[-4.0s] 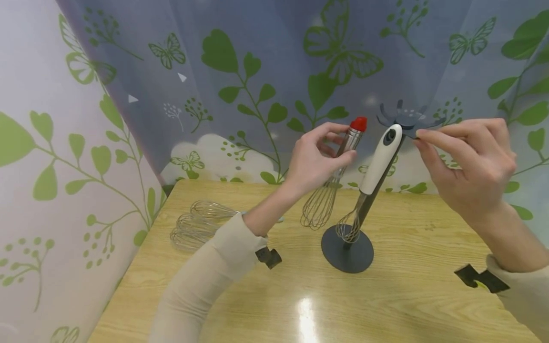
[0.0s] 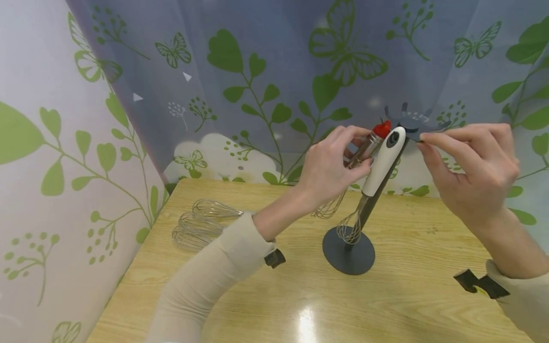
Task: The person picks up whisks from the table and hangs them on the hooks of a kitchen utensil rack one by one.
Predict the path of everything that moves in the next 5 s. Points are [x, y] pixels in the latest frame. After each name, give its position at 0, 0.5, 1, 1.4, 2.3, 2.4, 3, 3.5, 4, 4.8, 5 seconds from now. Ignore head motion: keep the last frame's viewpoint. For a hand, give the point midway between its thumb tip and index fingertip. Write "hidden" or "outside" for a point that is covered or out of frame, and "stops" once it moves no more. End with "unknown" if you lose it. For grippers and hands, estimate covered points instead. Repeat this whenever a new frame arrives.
steel whisk with red cap: [354, 167] [362, 169] [366, 169] [367, 169] [369, 169] [370, 169] [371, 174] stops
left hand: [365, 150] [366, 152] [369, 153] [369, 153] [367, 156] [367, 155] [369, 146] [374, 131] [378, 125] [377, 129] [377, 131]

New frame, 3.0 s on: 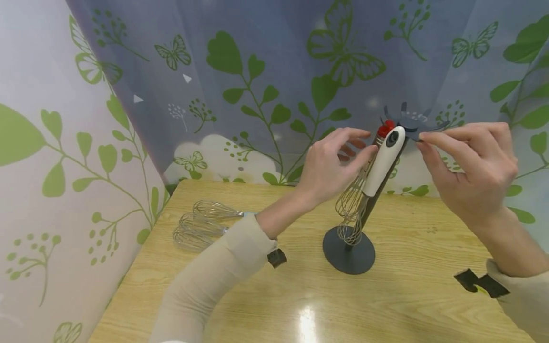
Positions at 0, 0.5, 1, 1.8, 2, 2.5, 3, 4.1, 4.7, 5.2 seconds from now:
left hand: [367, 146] [372, 131] [376, 125] [375, 129] [375, 130] [381, 138] [380, 136] [374, 131] [371, 135] [373, 137]
right hand: [418, 135] [417, 135] [416, 136] [419, 138] [420, 139] [429, 138] [431, 136] [433, 134] [428, 130] [424, 127]

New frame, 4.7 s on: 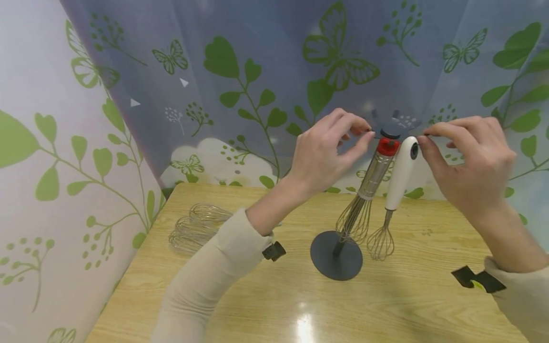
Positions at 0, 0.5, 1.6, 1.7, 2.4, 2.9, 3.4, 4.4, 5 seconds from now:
left hand: [365, 138] [366, 140] [373, 145] [373, 145] [374, 144] [374, 143] [369, 143] [327, 166] [309, 171]
right hand: [419, 133] [416, 130] [407, 125] [407, 123] [419, 136] [398, 143] stops

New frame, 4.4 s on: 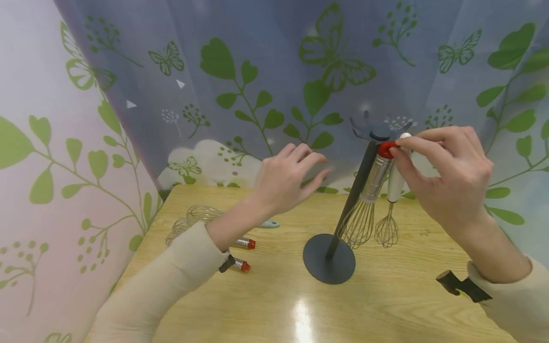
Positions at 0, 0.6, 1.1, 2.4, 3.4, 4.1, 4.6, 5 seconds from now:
whisk with light blue handle: [219, 214] [219, 214] [219, 214] [219, 214] [238, 220] stops
left hand: [324, 167] [305, 172] [289, 181] [270, 201] [266, 214] [268, 219] stops

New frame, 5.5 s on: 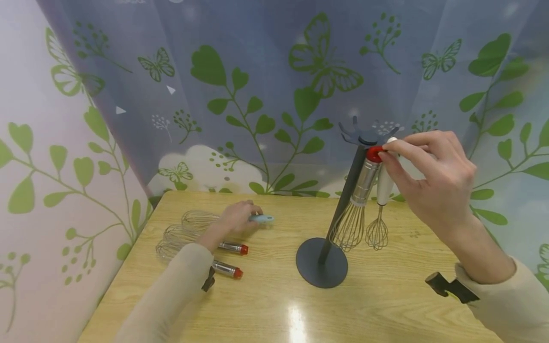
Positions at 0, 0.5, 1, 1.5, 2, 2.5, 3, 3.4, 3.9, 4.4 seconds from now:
whisk with light blue handle: [229, 220] [237, 216] [243, 209] [249, 204] [255, 202] [262, 199] [269, 199] [275, 199] [284, 198] [290, 198]
left hand: [262, 218] [267, 212] [272, 204] [274, 196] [279, 194] [284, 190] [288, 188] [290, 186] [294, 182] [300, 181]

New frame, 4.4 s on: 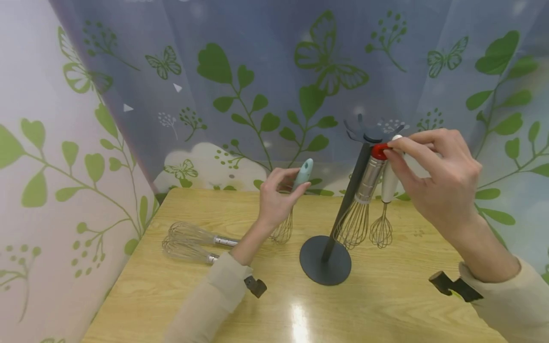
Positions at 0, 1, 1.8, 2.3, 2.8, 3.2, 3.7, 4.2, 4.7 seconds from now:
whisk with light blue handle: [293, 195] [306, 196] [316, 194] [321, 191] [324, 188] [328, 183] [329, 181] stops
left hand: [304, 178] [316, 178] [327, 175] [332, 172] [336, 168] [340, 165] [344, 163] stops

